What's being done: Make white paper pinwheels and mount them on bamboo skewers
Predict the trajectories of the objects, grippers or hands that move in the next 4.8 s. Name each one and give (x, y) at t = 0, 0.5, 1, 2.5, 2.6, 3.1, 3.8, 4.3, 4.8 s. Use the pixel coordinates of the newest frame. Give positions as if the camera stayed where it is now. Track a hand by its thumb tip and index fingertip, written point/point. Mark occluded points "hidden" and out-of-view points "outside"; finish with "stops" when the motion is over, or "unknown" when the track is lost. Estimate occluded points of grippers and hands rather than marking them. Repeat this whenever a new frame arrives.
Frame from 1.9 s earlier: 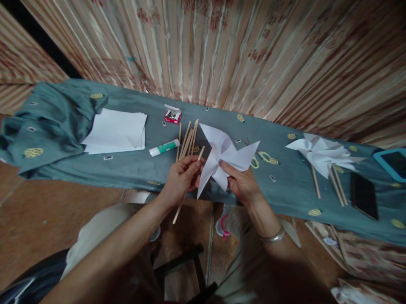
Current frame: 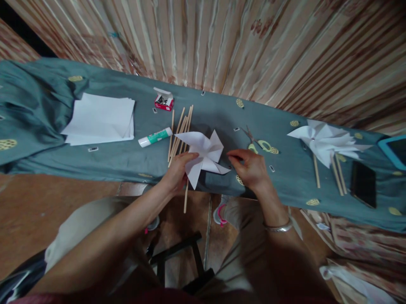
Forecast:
bamboo skewer: (187, 187) (185, 186) (185, 186) (185, 186) (185, 186) (184, 184) (186, 179) stops
left hand: (200, 155)/(202, 155) (198, 154)/(199, 155) (198, 156)/(200, 157) (200, 157)/(201, 157) (200, 157)/(201, 157) (206, 159)/(206, 157) (206, 161)/(206, 159) (208, 163)/(208, 159) (210, 165)/(209, 162)
right hand: (231, 157)/(225, 155) (231, 168)/(227, 167) (229, 167)/(225, 167) (234, 162)/(229, 160) (232, 160)/(227, 156) (210, 159)/(208, 155) (212, 159)/(211, 154) (213, 160)/(212, 158) (212, 161)/(211, 160)

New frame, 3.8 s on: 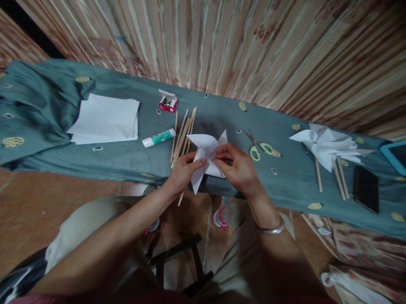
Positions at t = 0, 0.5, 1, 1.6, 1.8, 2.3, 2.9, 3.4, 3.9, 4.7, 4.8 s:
white paper pinwheel: (207, 155) (208, 156) (209, 157) (209, 158) (210, 158) (211, 158) (212, 160) (211, 158) (215, 169) (210, 177) (208, 177)
bamboo skewer: (188, 180) (189, 180) (190, 178) (190, 177) (190, 177) (191, 176) (192, 177) (190, 174) (197, 167) (198, 166) (199, 163)
left hand: (209, 162)/(209, 160) (211, 164)/(210, 161) (213, 166)/(212, 164) (212, 167)/(211, 165) (211, 167)/(212, 165) (212, 167)/(213, 165) (212, 166)/(212, 164) (211, 164)/(211, 162) (216, 171)/(216, 168) (214, 166)/(215, 175) (208, 159)/(211, 172)
right hand: (215, 160)/(214, 155) (215, 162)/(215, 159) (215, 163)/(214, 161) (215, 164)/(213, 163) (215, 164)/(214, 162) (216, 162)/(217, 160) (216, 161)/(221, 161) (215, 159)/(218, 145) (218, 164)/(217, 158) (215, 170)/(216, 173) (214, 171)/(216, 174)

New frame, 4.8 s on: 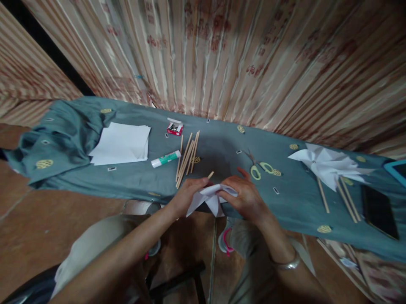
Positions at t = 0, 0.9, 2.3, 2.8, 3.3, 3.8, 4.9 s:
white paper pinwheel: (212, 197) (213, 235) hidden hidden hidden hidden hidden
bamboo skewer: (203, 182) (200, 219) outside outside hidden hidden hidden
left hand: (211, 180)/(215, 191) (209, 223)/(213, 215) outside unknown
right hand: (218, 190)/(219, 193) (226, 228)/(216, 225) unknown

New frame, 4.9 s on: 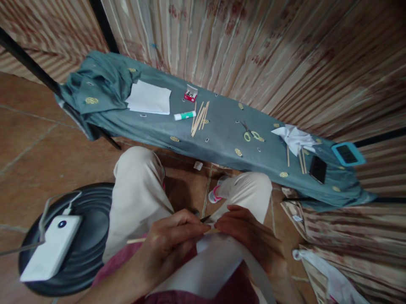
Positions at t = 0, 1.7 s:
white paper pinwheel: (214, 263) (218, 239)
bamboo skewer: (171, 234) (181, 216)
left hand: (197, 237)/(215, 235) (206, 220)/(216, 215)

